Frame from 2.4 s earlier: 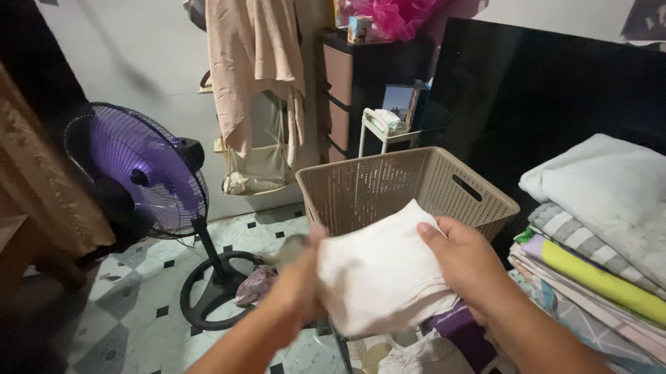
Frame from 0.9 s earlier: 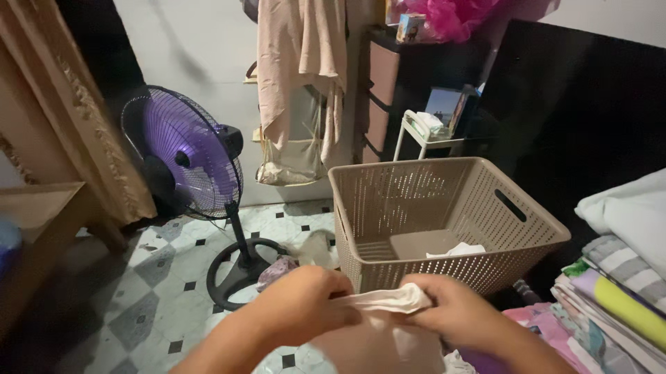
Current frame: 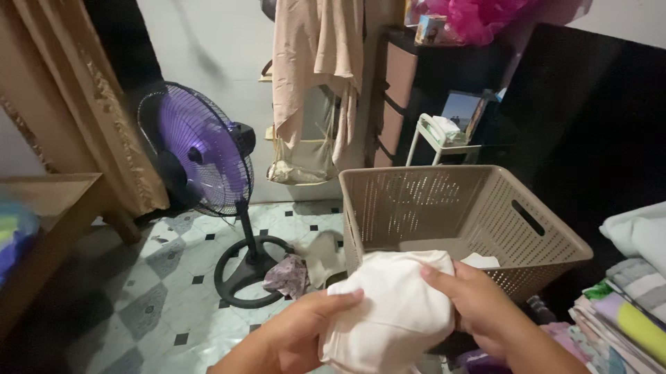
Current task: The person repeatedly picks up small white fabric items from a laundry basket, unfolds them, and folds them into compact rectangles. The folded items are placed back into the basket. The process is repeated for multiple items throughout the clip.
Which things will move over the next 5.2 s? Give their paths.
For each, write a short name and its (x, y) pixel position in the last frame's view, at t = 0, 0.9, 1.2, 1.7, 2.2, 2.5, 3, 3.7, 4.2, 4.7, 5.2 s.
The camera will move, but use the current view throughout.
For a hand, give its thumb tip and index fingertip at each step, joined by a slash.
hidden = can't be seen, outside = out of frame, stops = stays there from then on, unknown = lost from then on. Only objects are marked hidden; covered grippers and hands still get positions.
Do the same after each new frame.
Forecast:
plain white cloth: (390, 310) (414, 299) (446, 272) (409, 201) (489, 242) (476, 254) stops
white cloth with small pink print: outside outside outside outside outside outside outside outside outside (510, 371) (466, 319)
left hand: (359, 291)/(379, 299) (363, 285)/(380, 278) (387, 266)/(400, 261) (386, 212)/(385, 207) (463, 251)/(461, 258) (416, 279)/(411, 285) (399, 257)/(405, 260) (387, 262)/(394, 265) (378, 272)/(383, 276) (484, 318)/(478, 303) (430, 224)/(418, 223)
right hand: (421, 265)/(413, 271) (432, 298)/(420, 302) (451, 315)/(442, 319) (483, 362)/(471, 365) outside outside outside outside outside (522, 326)/(513, 320) (567, 309)/(556, 301)

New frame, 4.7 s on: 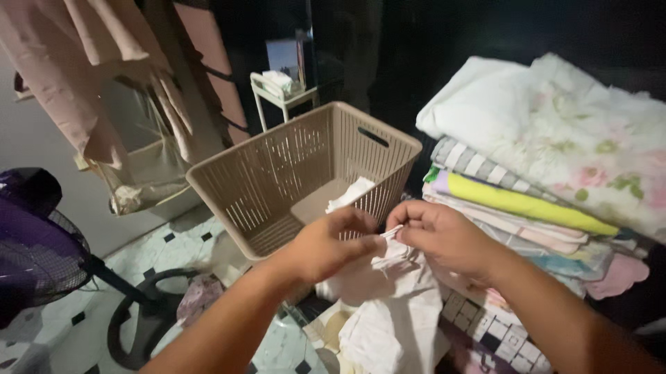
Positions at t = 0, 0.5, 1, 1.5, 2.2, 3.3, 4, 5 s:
white cloth with small pink print: (393, 286) (347, 262) (331, 249) (342, 256) (310, 287) (309, 260) (341, 301) (323, 245)
left hand: (371, 246)/(364, 234) (284, 191)/(277, 194) (206, 186)/(203, 197) (254, 187)/(257, 206) (320, 212)/(310, 218) (254, 204)/(263, 191) (300, 261)/(320, 261) (277, 213)/(267, 192)
right hand: (399, 237)/(391, 234) (423, 205)/(415, 202) (442, 185)/(430, 185) (407, 157)/(404, 160) (334, 251)/(315, 226) (379, 215)/(381, 209) (359, 242)/(343, 245) (375, 191)/(373, 179)

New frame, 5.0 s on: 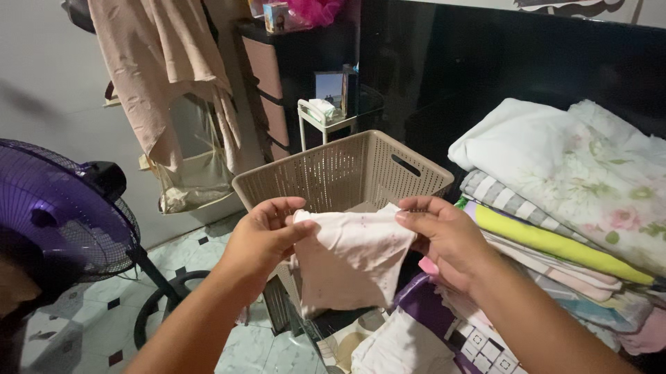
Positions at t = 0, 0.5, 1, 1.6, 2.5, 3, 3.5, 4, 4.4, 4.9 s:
white cloth with small pink print: (350, 258) (349, 252) (353, 254) (344, 249) (362, 247) (355, 276) (359, 301) (358, 275) (362, 285) (370, 291)
left hand: (312, 224)/(304, 206) (309, 222)/(301, 200) (319, 237)/(315, 218) (308, 203)/(310, 209) (285, 206)/(306, 220) (300, 234)/(310, 241) (346, 237)/(356, 244) (319, 207)/(331, 213) (356, 213)/(365, 226) (349, 222)/(360, 232)
right hand: (401, 216)/(400, 206) (405, 212)/(403, 204) (404, 215)/(400, 203) (408, 208)/(403, 203) (402, 201)/(390, 213) (394, 234)/(387, 243) (391, 263)/(369, 274) (393, 246)/(376, 252) (412, 248)/(373, 256) (414, 236)/(407, 237)

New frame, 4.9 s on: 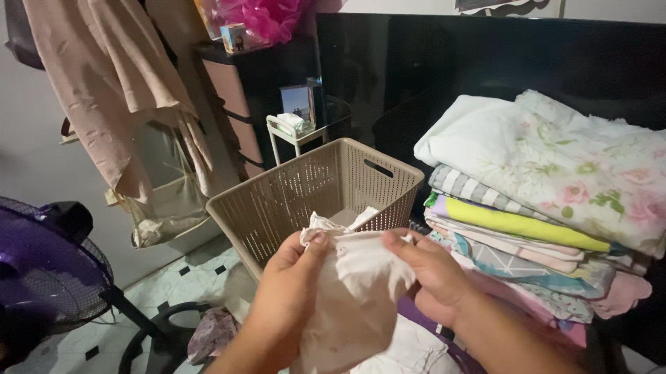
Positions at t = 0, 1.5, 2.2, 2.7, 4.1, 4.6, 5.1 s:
white cloth with small pink print: (352, 296) (333, 285) (343, 301) (374, 321) (345, 281) (340, 287) (360, 288)
left hand: (322, 232)/(335, 239) (292, 248)/(303, 252) (350, 256)/(354, 266) (370, 261)/(370, 267) (326, 260)/(333, 267) (310, 253)/(328, 265) (368, 244)/(376, 258)
right hand: (389, 237)/(383, 238) (377, 265)/(374, 279) (397, 254)/(377, 248) (390, 271)/(373, 272) (377, 274)/(365, 272) (381, 269)/(372, 294) (369, 279)/(361, 298)

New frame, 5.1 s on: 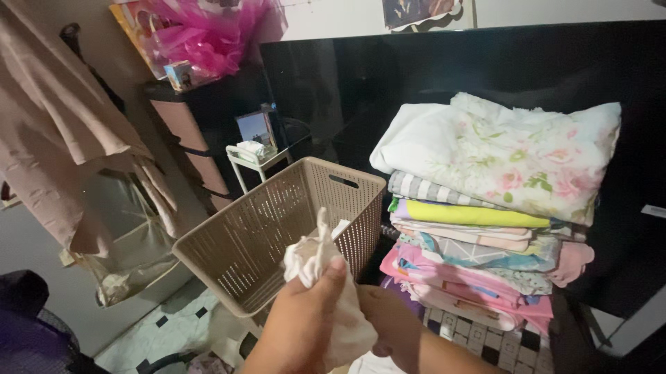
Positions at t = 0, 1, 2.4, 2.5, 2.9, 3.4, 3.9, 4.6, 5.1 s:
white cloth with small pink print: (338, 299) (331, 280) outside outside outside outside outside outside outside
left hand: (337, 255)/(348, 267) (314, 248)/(313, 257) (292, 313)/(293, 334) (291, 333)/(291, 348) (257, 345)/(271, 357) (236, 332)/(264, 340) (127, 363)/(167, 368) outside outside
right hand: (348, 289)/(343, 309) (368, 247)/(370, 230) (318, 335)/(306, 329) (307, 349)/(296, 339) outside/(283, 371) (353, 307)/(339, 316) (266, 321)/(239, 330) (140, 350)/(114, 372) (133, 340)/(117, 353)

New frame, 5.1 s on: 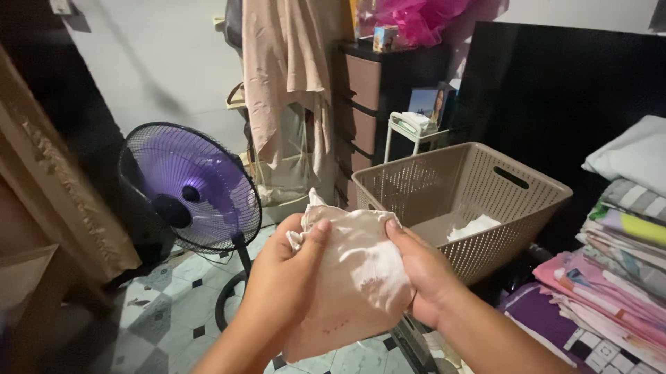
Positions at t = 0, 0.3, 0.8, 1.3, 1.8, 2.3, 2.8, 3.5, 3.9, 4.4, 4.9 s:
white cloth with small pink print: (349, 280) (368, 261) (427, 231) (395, 235) (431, 198) (447, 190) (450, 209) (483, 215) stops
wrinkled white cloth: (515, 354) (515, 354) (515, 354) (515, 354) (515, 354) (515, 354) (515, 354) (515, 354) (515, 354) outside (515, 270)
left hand: (321, 228)/(333, 236) (334, 217)/(346, 217) (384, 185)/(396, 182) (368, 178)/(378, 192) (388, 194)/(396, 201) (400, 189)/(399, 202) (393, 230)/(392, 234) (406, 226)/(406, 233) (417, 239)/(419, 242) (387, 257)/(387, 262) (473, 204)/(469, 192)
right hand: (391, 219)/(366, 226) (414, 202)/(396, 206) (482, 179)/(463, 183) (416, 239)/(394, 247) (461, 199)/(457, 211) (473, 191)/(467, 202) (458, 200)/(458, 210) (511, 212)/(507, 211) outside outside (480, 217)/(477, 226)

